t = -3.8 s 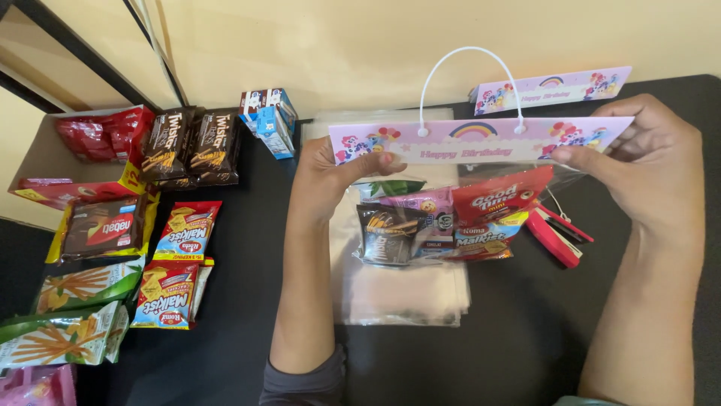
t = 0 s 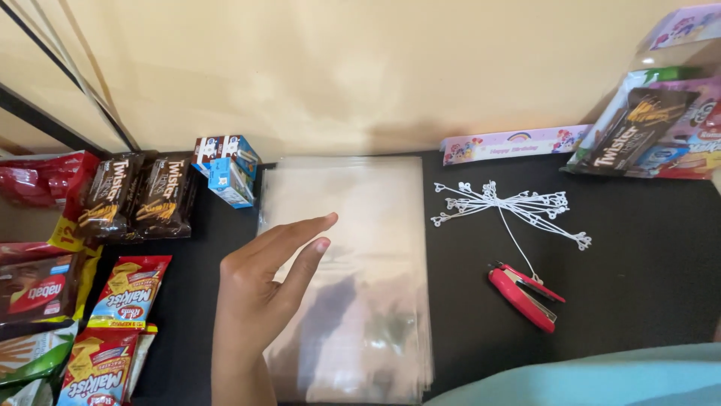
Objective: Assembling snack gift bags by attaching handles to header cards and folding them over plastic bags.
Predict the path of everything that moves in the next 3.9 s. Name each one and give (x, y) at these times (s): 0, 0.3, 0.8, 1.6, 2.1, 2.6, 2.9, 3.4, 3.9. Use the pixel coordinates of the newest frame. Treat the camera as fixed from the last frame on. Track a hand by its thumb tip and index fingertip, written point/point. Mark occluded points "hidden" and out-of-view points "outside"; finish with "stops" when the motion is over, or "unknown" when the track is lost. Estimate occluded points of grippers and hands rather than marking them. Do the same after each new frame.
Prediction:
pink Happy Birthday header card: (516, 144) (516, 144) (516, 144) (516, 144) (516, 148) (482, 154) (475, 162) stops
left hand: (322, 245)/(332, 223) (324, 248)/(334, 225) (315, 252)/(323, 231) (310, 264)/(319, 241) (260, 281)/(274, 254) (202, 281)/(212, 251) (141, 243)/(127, 213) (255, 198)/(216, 185) (248, 201)/(226, 192)

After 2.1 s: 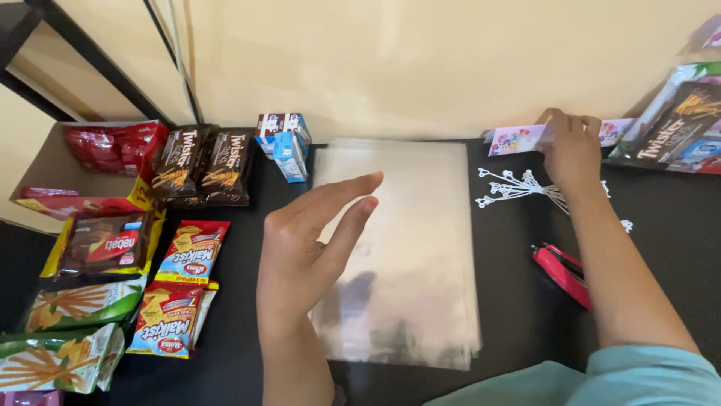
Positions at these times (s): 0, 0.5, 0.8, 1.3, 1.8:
pink Happy Birthday header card: (558, 135) (526, 137) (523, 142) stops
left hand: (368, 204)/(377, 184) (321, 200)/(327, 177) (250, 177)/(237, 151) (308, 172)/(271, 158) (297, 176)/(278, 166)
right hand: (546, 147)/(548, 120) (508, 144)/(506, 117) (437, 288)/(419, 248) (419, 308)/(424, 269) (419, 307)/(423, 269)

